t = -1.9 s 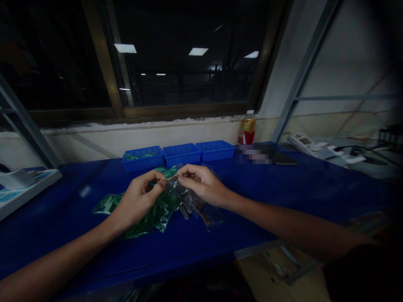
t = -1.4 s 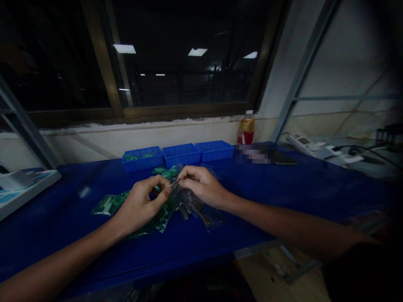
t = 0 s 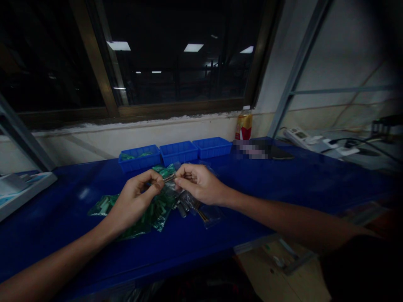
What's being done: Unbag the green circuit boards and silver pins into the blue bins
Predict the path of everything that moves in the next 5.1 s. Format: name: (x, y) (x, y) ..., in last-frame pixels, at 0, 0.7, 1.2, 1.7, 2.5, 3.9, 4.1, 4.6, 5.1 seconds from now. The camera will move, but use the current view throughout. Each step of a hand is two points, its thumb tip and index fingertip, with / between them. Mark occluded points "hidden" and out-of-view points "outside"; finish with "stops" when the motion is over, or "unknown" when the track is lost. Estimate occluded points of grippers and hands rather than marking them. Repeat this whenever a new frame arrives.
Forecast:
left hand: (164, 180)/(162, 188) (166, 183)/(166, 188) (165, 182)/(164, 189) (161, 183)/(163, 188) (163, 185)/(164, 190) (161, 174)/(167, 189) (170, 183)/(169, 196) (164, 181)/(163, 190) (164, 183)/(164, 187)
right hand: (175, 181)/(177, 183) (178, 181)/(181, 184) (176, 184)/(178, 188) (175, 181)/(174, 185) (175, 179)/(176, 183) (182, 181)/(175, 180) (182, 192)/(173, 189) (182, 185)/(174, 180) (172, 186)/(175, 184)

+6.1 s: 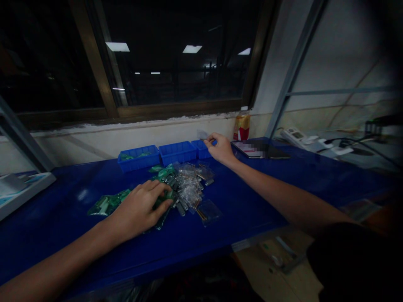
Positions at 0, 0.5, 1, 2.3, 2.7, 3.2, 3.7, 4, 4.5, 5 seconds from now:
small clear bag of silver pins: (205, 137) (208, 140) (208, 141) (206, 144) (212, 140) (208, 145) hidden hidden hidden hidden
bag of green circuit boards: (163, 208) (163, 208) (163, 194) (165, 194) (165, 188) (167, 193) (158, 181) (162, 181) (162, 171) (163, 172)
left hand: (171, 200)/(172, 194) (166, 203)/(169, 193) (155, 186)/(168, 176) (162, 189)/(169, 188) (161, 188)/(169, 184) (163, 193)/(175, 186) (155, 170)/(150, 168) (158, 173)/(151, 171) (152, 164)/(162, 176) (156, 178)/(157, 177)
right hand: (206, 141)/(206, 143) (210, 141)/(208, 142) (210, 141)/(209, 143) (213, 140)/(212, 142) (219, 139)/(217, 141) (216, 143)/(216, 147) (197, 150)/(196, 152) (170, 177)/(171, 176) (177, 172)/(175, 171) (170, 173)/(171, 183)

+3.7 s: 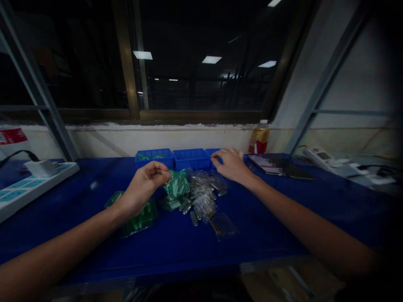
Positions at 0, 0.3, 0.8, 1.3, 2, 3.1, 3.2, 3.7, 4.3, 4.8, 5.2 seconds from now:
bag of green circuit boards: (177, 185) (181, 185) (182, 175) (183, 176) (184, 172) (186, 173) (186, 171) (179, 178) (180, 178) (187, 180) (177, 181)
left hand: (172, 173)/(168, 171) (176, 176)/(169, 174) (172, 167)/(178, 179) (173, 180)/(174, 180) (177, 175)/(182, 184) (179, 181)/(178, 187) (177, 175)/(180, 186) (174, 176)/(174, 177) (172, 165)/(179, 181) (178, 185)/(184, 181) (171, 167)/(179, 180)
right hand: (213, 159)/(211, 159) (187, 182)/(186, 181) (194, 178)/(192, 176) (188, 178)/(187, 187) (195, 173)/(186, 173) (196, 173)/(191, 167) (199, 172)/(191, 167) (190, 180)/(182, 179) (195, 180)/(182, 175) (191, 170)/(186, 183) (193, 185)/(179, 175)

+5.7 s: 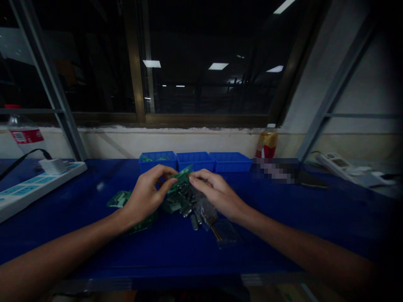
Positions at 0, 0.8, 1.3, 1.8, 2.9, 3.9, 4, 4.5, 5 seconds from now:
bag of green circuit boards: (181, 179) (180, 180) (184, 177) (181, 183) (183, 180) (184, 180) (185, 182) (192, 179) (180, 177)
left hand: (177, 180)/(178, 177) (177, 174)/(176, 177) (185, 187)/(186, 184) (178, 174)/(179, 178) (180, 174)/(184, 184) (185, 191)/(191, 184) (184, 192)/(191, 187) (181, 176)/(187, 185) (178, 174)/(175, 179)
right hand: (190, 177)/(186, 180) (196, 186)/(182, 176) (191, 179)/(187, 185) (199, 181)/(185, 174) (195, 184)/(182, 179) (189, 177)/(187, 170) (192, 172)/(187, 175) (198, 181)/(193, 174) (192, 186)/(185, 181)

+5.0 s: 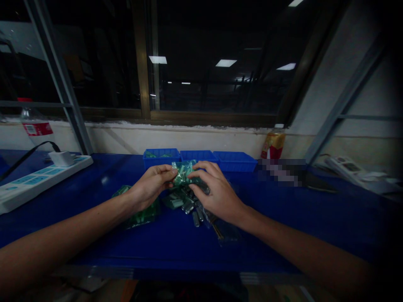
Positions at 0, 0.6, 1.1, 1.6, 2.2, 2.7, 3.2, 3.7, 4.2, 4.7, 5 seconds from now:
bag of green circuit boards: (183, 174) (166, 150) (164, 155) stops
bag of green circuit boards: hidden (142, 191) (142, 191) (142, 191) (150, 188) (192, 176) (184, 172) (184, 172) (190, 174) (186, 178) (191, 176)
left hand: (181, 171)/(178, 176) (163, 146)/(161, 146) (156, 178)/(155, 173) (150, 188)/(151, 180) (154, 191)/(155, 182) (184, 178)/(194, 178) (178, 161)/(183, 174) (180, 170)/(181, 169) (181, 166)/(187, 178) (186, 179)/(185, 174) (189, 183)/(185, 166)
right hand: (195, 183)/(188, 178) (189, 188)/(185, 176) (188, 192)/(185, 182) (187, 194)/(184, 185) (185, 199)/(183, 190) (199, 167)/(196, 180) (201, 175)/(189, 169) (192, 174)/(186, 182) (195, 180)/(184, 172) (192, 181)/(190, 165) (191, 181)/(191, 177)

